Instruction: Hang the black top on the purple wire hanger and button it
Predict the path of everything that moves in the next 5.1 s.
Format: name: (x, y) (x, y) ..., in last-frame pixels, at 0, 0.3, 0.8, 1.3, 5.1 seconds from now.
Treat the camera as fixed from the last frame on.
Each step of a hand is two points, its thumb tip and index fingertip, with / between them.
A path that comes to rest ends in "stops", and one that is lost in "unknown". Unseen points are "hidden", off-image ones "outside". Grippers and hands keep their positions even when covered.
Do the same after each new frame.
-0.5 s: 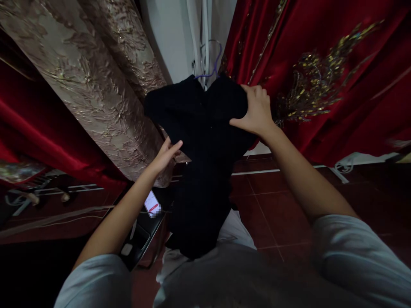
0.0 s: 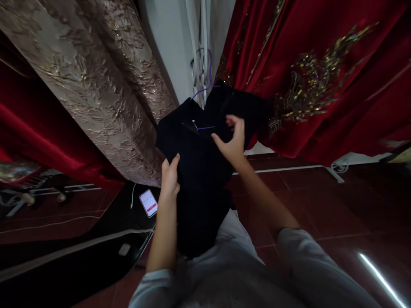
black top: (202, 163) (200, 159) (200, 160) (205, 157) (203, 192)
left hand: (179, 153)/(178, 151) (176, 162)/(174, 158) (178, 165)/(176, 161) (199, 170)/(198, 163) (199, 160)/(192, 159)
right hand: (216, 134)/(226, 118) (205, 155)/(206, 157) (210, 146)/(215, 154) (202, 166)/(203, 176) (218, 146)/(219, 148)

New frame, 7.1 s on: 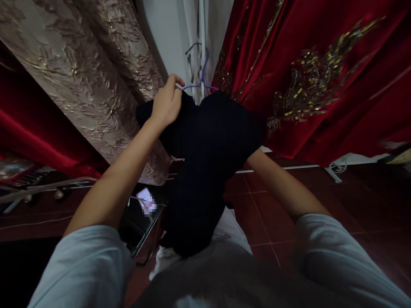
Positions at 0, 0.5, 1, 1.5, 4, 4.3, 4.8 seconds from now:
black top: (200, 163) (208, 157) (207, 166) (181, 176) (201, 155) (205, 160) (203, 155)
purple wire hanger: (201, 86) (213, 77) (191, 77) (133, 112) (192, 88) stops
left hand: (175, 90)/(182, 87) (185, 96)/(182, 100) (186, 75)/(192, 87) (143, 116)/(133, 118) (200, 150)/(191, 150) (206, 163)/(203, 153) (208, 170)/(202, 167)

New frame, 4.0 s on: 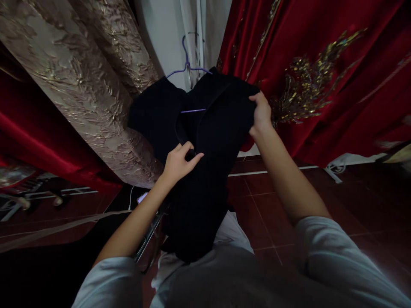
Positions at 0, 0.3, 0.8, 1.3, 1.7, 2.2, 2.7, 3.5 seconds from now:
black top: (202, 158) (205, 163) (204, 158) (201, 160) (201, 160) (201, 160) (200, 165) (195, 190)
left hand: (200, 154)/(192, 154) (207, 166)/(204, 156) (209, 172)/(203, 170) (203, 173)/(200, 169) (202, 174)/(194, 167) (208, 172)/(202, 166) (198, 110)/(193, 105) unknown
right hand: (248, 97)/(248, 97) (253, 118)/(253, 116) (209, 167)/(207, 167) (203, 173)/(206, 168) (204, 172)/(207, 176) (200, 117)/(202, 125) (201, 102)/(205, 111) (198, 147)/(203, 152)

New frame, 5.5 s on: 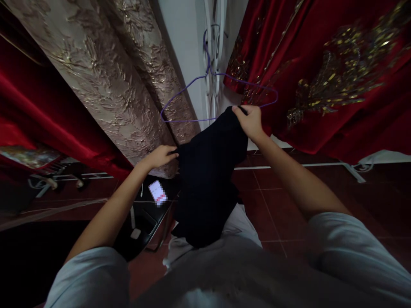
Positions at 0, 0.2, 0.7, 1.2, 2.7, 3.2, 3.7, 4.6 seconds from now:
black top: (207, 175) (209, 171) (209, 173) (207, 172) (218, 156) (218, 155) (216, 153) (201, 185)
purple wire hanger: (211, 80) (211, 80) (211, 80) (213, 79) (211, 70) (210, 70) (210, 74) (193, 119)
right hand: (234, 106)/(244, 117) (246, 101)/(259, 112) (243, 105)/(255, 115) (230, 112)/(237, 123) unknown

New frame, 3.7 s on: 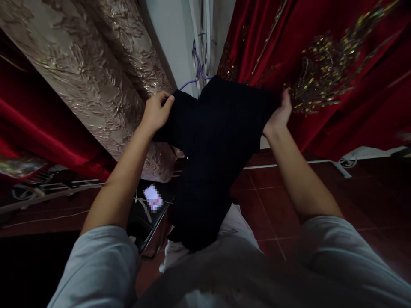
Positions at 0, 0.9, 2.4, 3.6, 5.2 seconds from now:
black top: (209, 156) (194, 188) (200, 155) (206, 156) (200, 184)
purple wire hanger: (200, 80) (184, 123) (208, 84) stops
left hand: (177, 96)/(173, 101) (187, 106)/(181, 104) (179, 155)/(174, 151) (212, 148)/(214, 146) (207, 135)/(203, 147)
right hand: (290, 78)/(263, 83) (198, 135)/(201, 101) (205, 153)/(210, 156) (217, 71)/(212, 99) (209, 121)/(214, 127)

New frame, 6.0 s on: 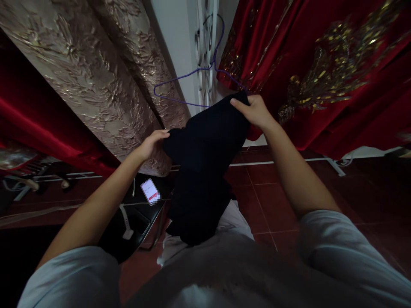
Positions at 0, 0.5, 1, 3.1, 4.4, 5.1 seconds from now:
black top: (202, 171) (202, 177) (203, 171) (212, 152) (198, 173) (201, 154)
purple wire hanger: (212, 74) (212, 74) (221, 70) (215, 66) (159, 112) (201, 62)
left hand: (171, 136)/(172, 140) (183, 140)/(186, 143) (174, 100)/(179, 100) (179, 92)/(178, 92) (165, 123)/(166, 123) (190, 141)/(197, 124)
right hand: (231, 98)/(238, 107) (212, 103)/(213, 111) (227, 109)/(235, 120) (280, 75)/(266, 95) (232, 116)/(230, 124) (270, 90)/(257, 96)

